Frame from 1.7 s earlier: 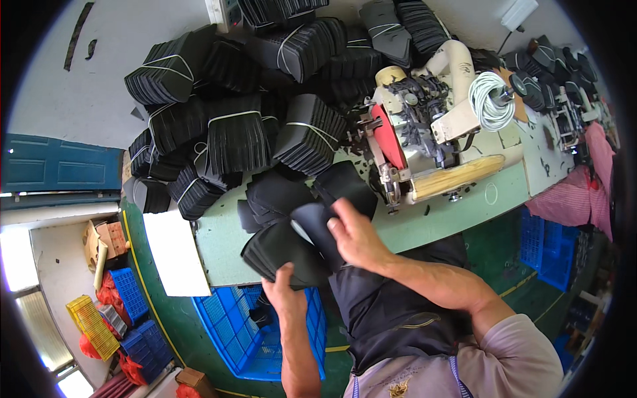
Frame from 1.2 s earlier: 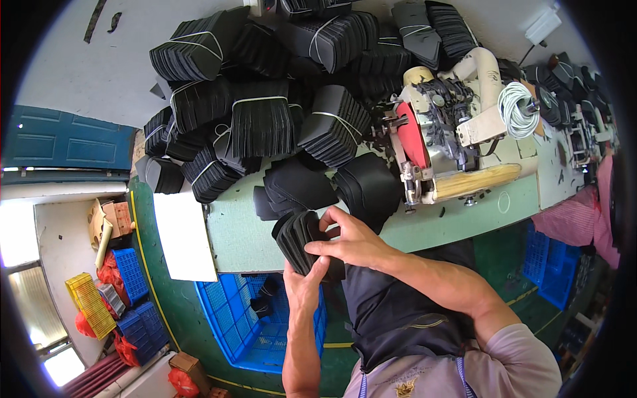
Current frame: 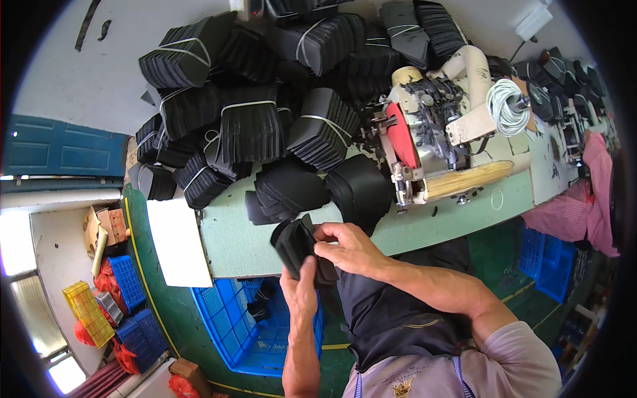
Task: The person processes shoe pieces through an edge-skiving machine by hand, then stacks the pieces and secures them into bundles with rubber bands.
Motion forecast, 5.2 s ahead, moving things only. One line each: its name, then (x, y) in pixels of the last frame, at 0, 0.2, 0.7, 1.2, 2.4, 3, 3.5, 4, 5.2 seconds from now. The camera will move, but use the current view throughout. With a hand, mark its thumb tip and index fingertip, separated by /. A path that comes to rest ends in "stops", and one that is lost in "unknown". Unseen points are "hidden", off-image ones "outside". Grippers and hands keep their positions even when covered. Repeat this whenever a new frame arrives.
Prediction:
stack of black shoe pieces: (297, 247) (284, 253) (296, 242) (273, 258) (302, 232) (276, 254) (289, 240) (276, 204) (286, 186)
stack of black shoe pieces: (359, 189) (359, 189) (359, 189) (359, 189) (359, 189) (359, 189) (359, 189) (359, 189) (361, 209)
left hand: (305, 257)/(300, 248) (283, 257)/(279, 245) (312, 256)/(307, 249) (281, 263)/(274, 254) (312, 251)/(308, 250) (281, 262)/(276, 252) (307, 260)/(304, 254) (268, 211)/(256, 197) (366, 236)/(344, 216)
right hand: (318, 247)/(316, 242) (349, 204)/(353, 202) (304, 253)/(314, 234) (278, 223)/(289, 197) (303, 253)/(319, 226) (280, 221)/(290, 192) (296, 256)/(300, 246) (362, 200)/(368, 187) (373, 239)/(375, 222)

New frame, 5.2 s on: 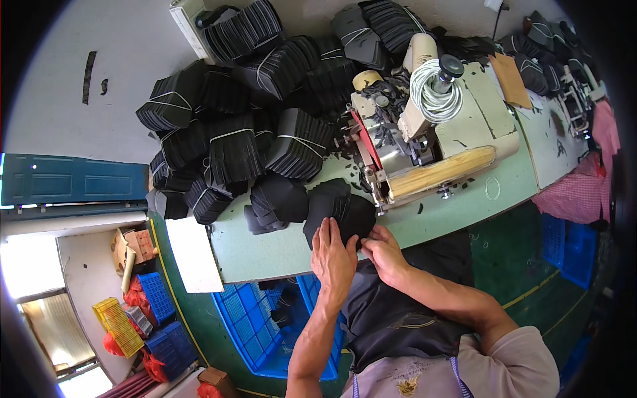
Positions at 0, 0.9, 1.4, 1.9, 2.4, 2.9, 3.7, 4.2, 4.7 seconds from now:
stack of black shoe pieces: (339, 213) (340, 260) (418, 218) (413, 202) (427, 185) (432, 182) (430, 188) (439, 180) (443, 185)
left hand: (353, 238)/(331, 220) (334, 265)/(312, 196) (381, 198)/(377, 173) (380, 178)/(369, 178) (387, 170)/(376, 166) (382, 169)/(373, 162) (387, 175)/(373, 172) (389, 170)/(381, 168) (381, 178)/(373, 173)
right hand: (362, 240)/(365, 224) (391, 261)/(370, 238) (405, 230)/(398, 212) (413, 207)/(403, 199) (427, 202)/(418, 189) (431, 201)/(426, 184) (431, 208)/(426, 189) (439, 202)/(434, 183) (443, 207)/(439, 186)

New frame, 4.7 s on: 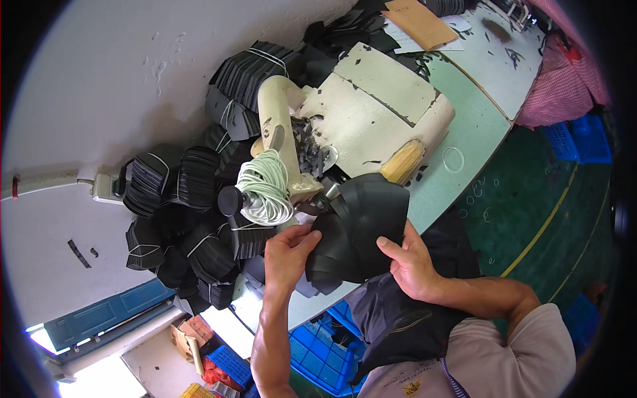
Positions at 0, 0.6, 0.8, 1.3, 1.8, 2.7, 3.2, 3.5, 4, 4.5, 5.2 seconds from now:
stack of black shoe pieces: (359, 230) (362, 220) (363, 224) (372, 214) (356, 233) (326, 265) (336, 249) (340, 244) (344, 246) (342, 248) (350, 236)
left hand: (317, 234)/(312, 227) (321, 225)/(316, 222) (320, 225)/(315, 221) (323, 225)/(316, 216) (350, 310)/(341, 283) (316, 233)/(310, 228) (316, 228)/(312, 220) (314, 231)/(316, 223) (315, 231)/(312, 224) (317, 228)/(310, 220) (314, 237)/(310, 223)
right hand: (380, 238)/(377, 210) (381, 233)/(377, 204) (381, 237)/(378, 209) (384, 238)/(378, 211) (361, 301)/(355, 261) (329, 266)/(320, 265) (344, 245)/(338, 260) (353, 241)/(343, 250) (355, 252)/(347, 236) (352, 258)/(349, 229) (361, 250)/(358, 219)

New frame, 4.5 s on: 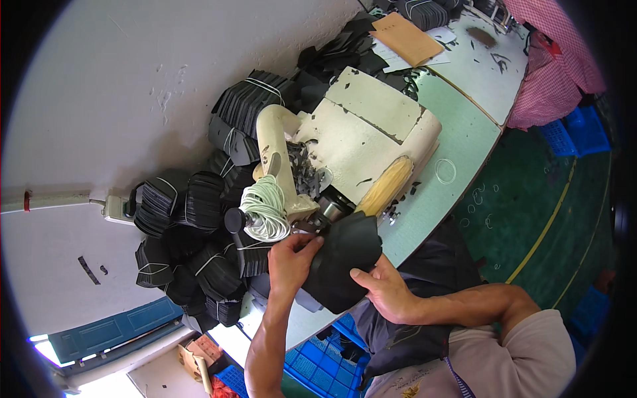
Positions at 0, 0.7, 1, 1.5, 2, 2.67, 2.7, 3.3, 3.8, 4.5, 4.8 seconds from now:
stack of black shoe pieces: (342, 262) (349, 249) (350, 253) (348, 252) (352, 251) (355, 253) (356, 253) (406, 348) (323, 275) (316, 268) (320, 266)
left hand: (318, 243)/(311, 237) (315, 252)/(311, 239) (316, 239)/(313, 235) (315, 249)/(314, 242) (316, 246)/(314, 237) (318, 239)/(313, 237) (318, 237)/(313, 235) (389, 352)/(388, 327) (320, 265)/(318, 254) (317, 253)/(317, 238) (316, 256)/(316, 235)
right hand: (352, 270)/(348, 243) (360, 262)/(356, 233) (357, 267)/(354, 238) (359, 264)/(354, 238) (365, 264)/(356, 244) (367, 266)/(360, 247) (367, 265)/(360, 247) (409, 353)/(389, 337) (364, 244)/(366, 233) (385, 208)/(369, 204) (372, 205)/(355, 204)

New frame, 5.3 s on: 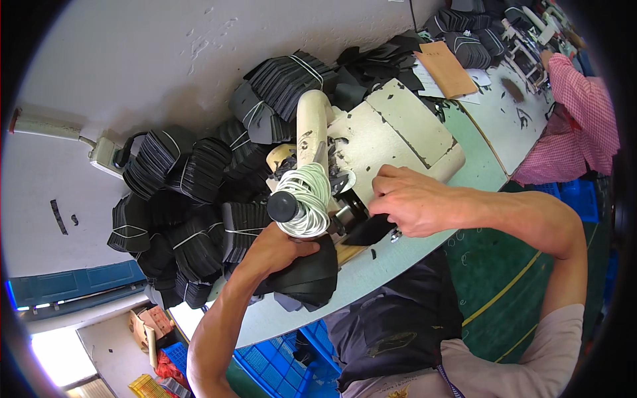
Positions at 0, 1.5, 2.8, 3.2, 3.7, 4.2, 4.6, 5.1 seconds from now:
stack of black shoe pieces: (314, 267) (330, 257) (348, 242) (358, 243) (397, 189) (469, 163) stops
stack of black shoe pieces: (310, 289) (310, 289) (310, 289) (310, 289) (310, 289) (330, 278) (304, 285) (306, 294)
left hand: (320, 252)/(315, 226) (319, 243)/(312, 222) (323, 245)/(318, 226) (326, 232)/(319, 224) (309, 294)/(271, 288) (309, 288)/(275, 281) (306, 284)/(280, 280) (320, 286)/(302, 276)
right hand: (397, 218)/(382, 212) (395, 224)/(372, 212) (396, 222)/(371, 212) (390, 225)/(363, 217) (429, 203)/(418, 175) (478, 165)/(485, 157) (374, 286)/(368, 276) (326, 296)/(327, 278)

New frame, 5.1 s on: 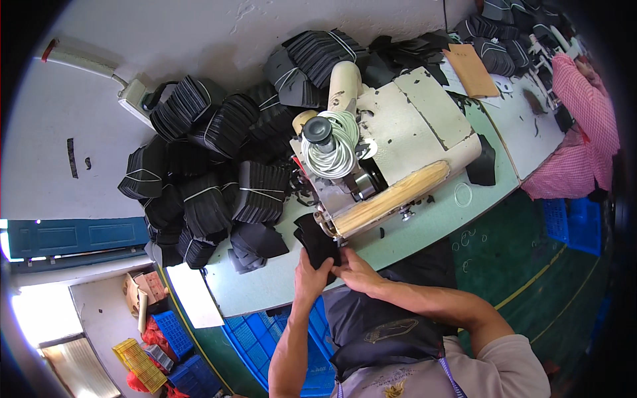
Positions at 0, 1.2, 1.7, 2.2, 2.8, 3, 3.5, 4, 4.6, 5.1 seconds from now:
stack of black shoe pieces: (318, 244) (356, 321) (397, 260) (425, 231) (431, 196) (423, 195) (429, 188) (437, 179) (438, 177) (445, 171)
left hand: (325, 259)/(308, 247) (352, 329)/(352, 277) (318, 285)/(307, 243) (333, 229)/(332, 219) (335, 213)/(328, 210) (339, 207)/(331, 203) (338, 208)/(330, 205) (337, 213)/(333, 206) (336, 210)/(328, 205) (333, 212)/(325, 209)
right hand: (329, 271)/(333, 254) (356, 329)/(339, 321) (346, 291)/(331, 283) (360, 258)/(357, 245) (378, 232)/(371, 222) (380, 232)/(374, 219) (381, 231)/(378, 216) (389, 229)/(386, 211) (393, 226)/(389, 208) (391, 225)/(391, 202)

